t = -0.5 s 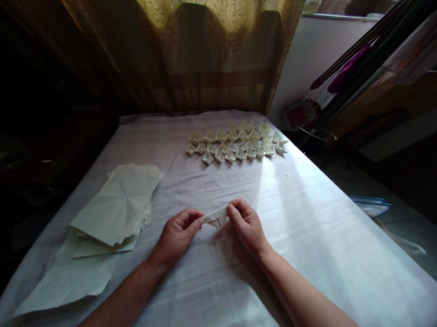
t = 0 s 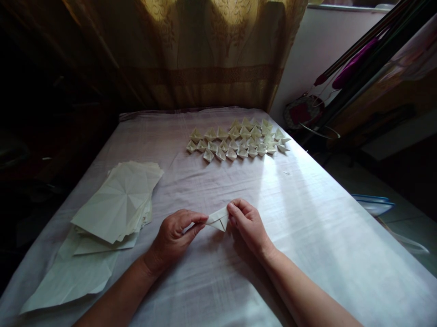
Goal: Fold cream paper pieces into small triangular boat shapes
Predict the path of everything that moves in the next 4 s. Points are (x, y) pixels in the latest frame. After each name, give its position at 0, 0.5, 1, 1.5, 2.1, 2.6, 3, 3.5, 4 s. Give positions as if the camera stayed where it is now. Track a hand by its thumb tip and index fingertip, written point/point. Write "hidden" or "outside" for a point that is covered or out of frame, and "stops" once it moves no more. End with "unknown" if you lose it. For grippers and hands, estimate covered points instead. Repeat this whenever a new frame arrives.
small folded cream paper: (218, 219) (218, 224) (206, 211) stops
left hand: (204, 223)/(209, 220) (197, 226)/(204, 224) (191, 211)/(190, 207) (193, 214)/(193, 215) (191, 226)/(196, 218) (189, 229)/(195, 222) (190, 227)/(197, 223) (192, 221)/(194, 220) (194, 219)/(195, 218)
right hand: (227, 202)/(231, 214) (223, 208)/(230, 218) (216, 215)/(215, 214) (218, 215)/(218, 214) (218, 220)/(211, 217) (219, 221)/(212, 216) (219, 219)/(213, 217) (218, 218)/(215, 220) (216, 217)/(214, 217)

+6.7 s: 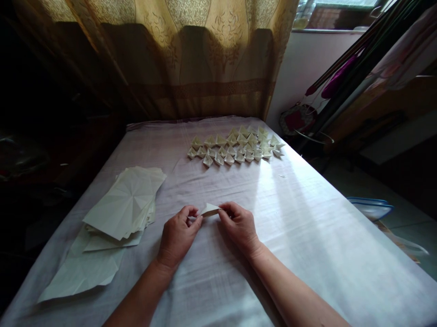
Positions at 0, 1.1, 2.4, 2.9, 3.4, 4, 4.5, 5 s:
small folded cream paper: (210, 210) (211, 209) (208, 213) (205, 212) (204, 215) (201, 212) (202, 215) (207, 220)
left hand: (199, 218)/(198, 214) (199, 218)/(200, 212) (198, 216)/(200, 222) (201, 218)/(198, 216) (199, 217)/(201, 217) (202, 211)/(206, 217) (210, 220)/(206, 216) (216, 230)/(213, 222)
right hand: (221, 209)/(218, 211) (222, 208)/(220, 210) (219, 213)/(213, 214) (217, 214)/(211, 215) (215, 217)/(207, 217) (206, 224)/(197, 217) (218, 215)/(209, 209) (215, 212)/(214, 217)

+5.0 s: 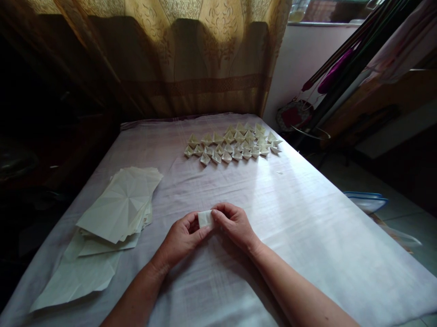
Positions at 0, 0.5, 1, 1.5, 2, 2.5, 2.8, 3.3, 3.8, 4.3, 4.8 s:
small folded cream paper: (206, 219) (206, 218) (202, 213) (204, 214) (203, 212) (206, 218) (208, 222) (207, 227) (202, 216) (202, 213) (202, 200)
left hand: (215, 229)/(212, 220) (214, 226)/(211, 221) (208, 219)/(205, 214) (209, 219)/(207, 215) (208, 217)/(207, 217) (209, 219)/(206, 224) (208, 215)/(205, 220) (208, 214)/(203, 226) (204, 211)/(197, 216) (207, 217)/(202, 220) (198, 221)/(202, 210)
right hand: (213, 211)/(212, 216) (213, 209)/(214, 217) (206, 220)/(211, 225) (209, 218)/(218, 228) (210, 216)/(215, 227) (212, 208)/(213, 217) (212, 211)/(216, 221) (209, 213)/(212, 224) (205, 219)/(205, 215) (210, 214)/(207, 208) (210, 196)/(207, 197)

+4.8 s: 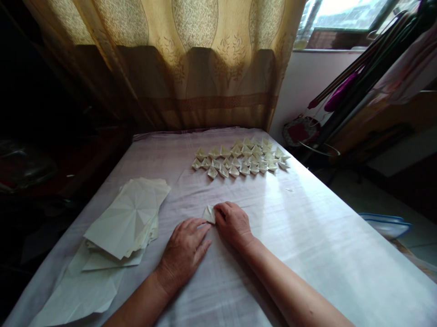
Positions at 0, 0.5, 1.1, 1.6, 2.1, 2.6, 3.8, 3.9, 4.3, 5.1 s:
small folded cream paper: (209, 215) (207, 212) (211, 211) (211, 212) (212, 231) (216, 232) (214, 232) stops
left hand: (205, 239)/(209, 227) (217, 248)/(216, 223) (218, 249)/(216, 222) (217, 248)/(216, 222) (197, 238)/(209, 227) (203, 248)/(215, 232) (208, 251)/(220, 234) (207, 251)/(220, 233) (209, 251)/(219, 232) (201, 259)/(208, 237)
right hand: (217, 212)/(213, 212) (215, 218)/(207, 213) (221, 211)/(208, 202) (222, 216)/(213, 210) (226, 234)/(218, 231) (224, 238)/(218, 236) (228, 236)/(216, 227) (227, 235)/(214, 224) (219, 232)/(207, 222) (226, 243)/(218, 230)

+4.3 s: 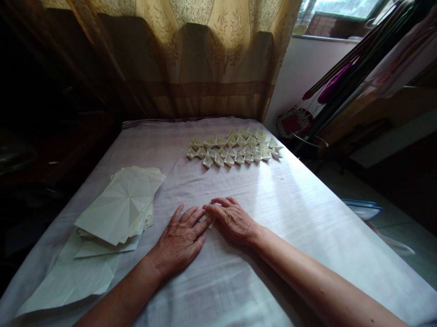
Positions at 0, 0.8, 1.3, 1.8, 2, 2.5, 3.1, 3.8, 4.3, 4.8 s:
left hand: (204, 236)/(215, 218) (197, 243)/(204, 222) (203, 235)/(202, 220) (202, 229)/(203, 219) (208, 231)/(212, 216) (208, 227)/(210, 217) (208, 226)/(209, 225) (199, 219)/(197, 222) (197, 216)/(195, 220) (197, 216)/(195, 219)
right hand: (214, 218)/(203, 209) (221, 228)/(213, 216) (220, 228)/(212, 216) (220, 228)/(212, 216) (220, 228)/(212, 215) (220, 226)/(211, 217) (213, 222)/(213, 222) (214, 214)/(216, 219) (215, 212)/(216, 217) (213, 211)/(217, 217)

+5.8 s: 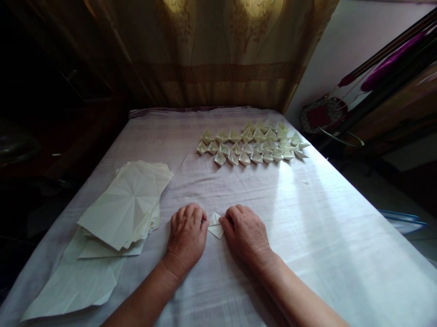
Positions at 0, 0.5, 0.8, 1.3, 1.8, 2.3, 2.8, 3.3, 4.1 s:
left hand: (205, 220)/(205, 222) (201, 220)/(204, 221) (202, 222)/(205, 221) (210, 229)/(218, 222) (211, 236)/(220, 221) (216, 238)/(221, 224) (210, 227)/(218, 224) (207, 219)/(214, 213) (206, 220)/(213, 213)

